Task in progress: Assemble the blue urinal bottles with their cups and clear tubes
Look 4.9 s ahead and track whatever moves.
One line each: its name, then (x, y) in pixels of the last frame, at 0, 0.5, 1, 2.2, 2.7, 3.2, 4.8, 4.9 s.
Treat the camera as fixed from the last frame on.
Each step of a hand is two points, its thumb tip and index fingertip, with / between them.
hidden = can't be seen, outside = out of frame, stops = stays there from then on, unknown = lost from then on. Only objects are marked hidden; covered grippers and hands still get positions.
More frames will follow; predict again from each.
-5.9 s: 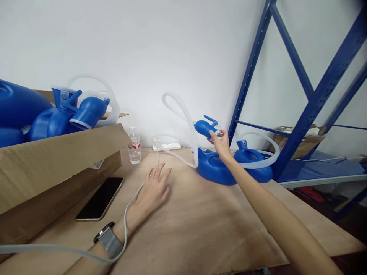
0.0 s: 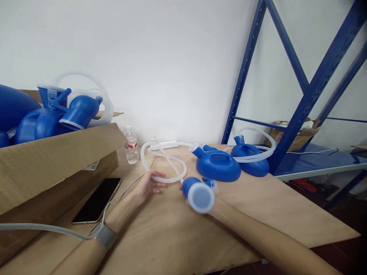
blue urinal cup with handle: (164, 196) (178, 165) (173, 166) (175, 190) (196, 185) (203, 146) hidden (158, 145)
clear corrugated tube: (161, 168) (164, 175) (159, 172) (167, 164) (170, 177) (169, 157) hidden hidden
left hand: (159, 173)/(164, 175) (163, 178)/(166, 178) (164, 168)/(164, 175) (169, 176)/(168, 186) (164, 177)/(165, 182) (167, 182)/(169, 187) (171, 189)/(171, 187) (171, 189)/(172, 187)

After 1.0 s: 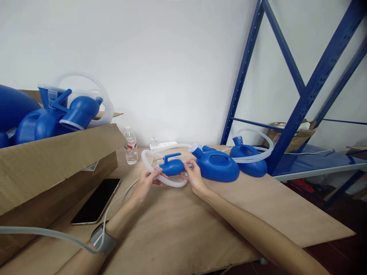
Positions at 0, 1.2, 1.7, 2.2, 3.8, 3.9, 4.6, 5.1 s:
blue urinal bottle: (218, 166) (218, 166) (218, 166) (218, 166) hidden hidden (174, 158) (170, 156)
blue urinal cup with handle: (173, 167) (174, 190) (195, 185) (202, 147) hidden (160, 145) stops
clear corrugated tube: (161, 172) (167, 165) (171, 177) (170, 158) hidden hidden (184, 133) (184, 133)
left hand: (163, 168)/(163, 176) (168, 176)/(167, 186) (164, 177)/(165, 182) (167, 183)/(168, 187) (170, 190)/(171, 188) (170, 190)/(171, 188) (183, 180)/(181, 168) (172, 177)/(173, 164)
right hand: (183, 160)/(186, 163) (181, 184)/(183, 176) (207, 164)/(200, 165) (200, 155)/(197, 156) unknown

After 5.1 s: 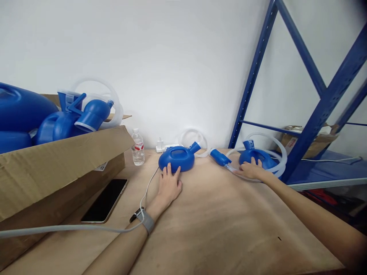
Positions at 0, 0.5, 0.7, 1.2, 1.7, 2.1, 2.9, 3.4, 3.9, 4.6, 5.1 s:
blue urinal bottle: (258, 161) (242, 176) (226, 171) (223, 171) stops
blue urinal cup with handle: (220, 157) (193, 182) (185, 184) (178, 191) (183, 191) (185, 200) (186, 188) (185, 191) (194, 182) (185, 191) (181, 188)
clear corrugated tube: (272, 162) (262, 186) (243, 184) (241, 188) stops
translucent cup lid with ring: (212, 151) (182, 173) (174, 176) (174, 185) (165, 178) (156, 177) (173, 187) (172, 184) (161, 187) hidden hidden
left hand: (178, 180)/(179, 167) (175, 181)/(178, 166) (171, 184)/(177, 165) (177, 187)/(177, 175) (161, 168)/(167, 177) (151, 165)/(160, 172) (170, 184)/(176, 174) (172, 182)/(175, 182) (157, 168)/(162, 178) (175, 187)/(173, 176) (169, 183)/(169, 175)
right hand: (233, 171)/(240, 173) (219, 203)/(220, 203) (212, 205)/(207, 196) (179, 196)/(178, 179) (183, 200)/(181, 179) (185, 213)/(179, 187) (183, 201)/(184, 180) (183, 208)/(182, 180) (193, 193)/(190, 171) (183, 208)/(186, 178) (189, 184)/(190, 196)

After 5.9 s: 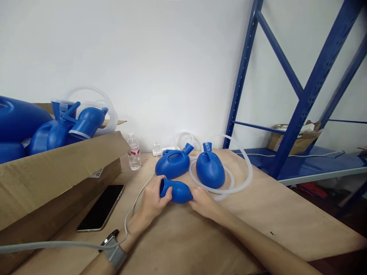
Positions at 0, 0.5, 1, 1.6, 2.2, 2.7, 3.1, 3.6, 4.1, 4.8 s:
blue urinal bottle: (210, 169) (207, 167) (207, 167) (207, 167) (209, 169) (211, 171) (212, 173) (214, 175) (215, 175) (211, 175)
blue urinal cup with handle: (177, 191) (175, 192) (177, 193) (156, 173) (172, 184) (174, 184) (176, 185) stops
clear corrugated tube: (235, 188) (236, 179) (235, 181) (233, 166) (224, 191) (223, 193) (222, 194) (224, 198) (224, 199) (220, 197)
left hand: (168, 186)/(167, 179) (163, 175)/(164, 185) (167, 190)/(166, 181) (143, 163)/(150, 174) (163, 180)/(163, 174) (166, 182)/(165, 176) (167, 184)/(166, 177) (168, 184)/(168, 179) (170, 185)/(169, 181) (171, 186)/(170, 181)
right hand: (190, 199)/(183, 196) (193, 192)/(187, 187) (191, 203)/(192, 212) (200, 178)/(192, 171) (204, 145)/(210, 143) unknown

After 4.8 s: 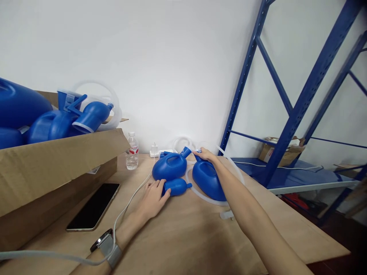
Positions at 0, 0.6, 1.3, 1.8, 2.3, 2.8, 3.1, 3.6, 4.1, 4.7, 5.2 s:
blue urinal bottle: (208, 180) (210, 179) (211, 179) (210, 179) (213, 180) (213, 179) (213, 180) (215, 180) (214, 180) (216, 181) (217, 182)
clear corrugated tube: (218, 201) (220, 201) (221, 203) (221, 203) (224, 203) (225, 203) (224, 204) (224, 201) (226, 208) stops
left hand: (169, 187)/(168, 183) (170, 189)/(168, 184) (171, 190)/(169, 184) (173, 192)/(172, 183) stops
right hand: (192, 152)/(198, 152) (195, 149)/(195, 150) (194, 146)/(195, 151) (190, 158)/(195, 159) (200, 150)/(198, 150) (196, 152)/(196, 154) (195, 151)/(199, 156) (194, 148)/(194, 152) (195, 148)/(199, 146) (192, 155)/(200, 160) (191, 153)/(197, 159)

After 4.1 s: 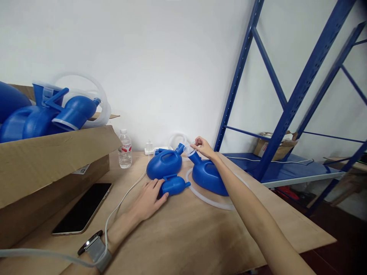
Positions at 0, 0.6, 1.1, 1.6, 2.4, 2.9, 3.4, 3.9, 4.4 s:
blue urinal bottle: (209, 176) (211, 178) (212, 178) (215, 184) (214, 191) (212, 192) (211, 195) (211, 196) (210, 193)
clear corrugated tube: (220, 205) (220, 206) (221, 206) (225, 208) (227, 221) (224, 221) (231, 221) stops
left hand: (167, 192)/(167, 182) (167, 192)/(167, 181) (167, 192)/(167, 181) (167, 192)/(167, 181) (167, 191)/(167, 181) (159, 188)/(165, 177) (192, 153)/(193, 155) (193, 153)/(187, 160) (193, 155)/(181, 161)
right hand: (191, 145)/(194, 143) (187, 152)/(195, 156) (186, 150)/(193, 156) (180, 159)/(185, 158) (180, 145)/(183, 154) (186, 142)/(184, 150) (189, 177)/(194, 157) (188, 182)/(188, 160) (189, 184)/(185, 159)

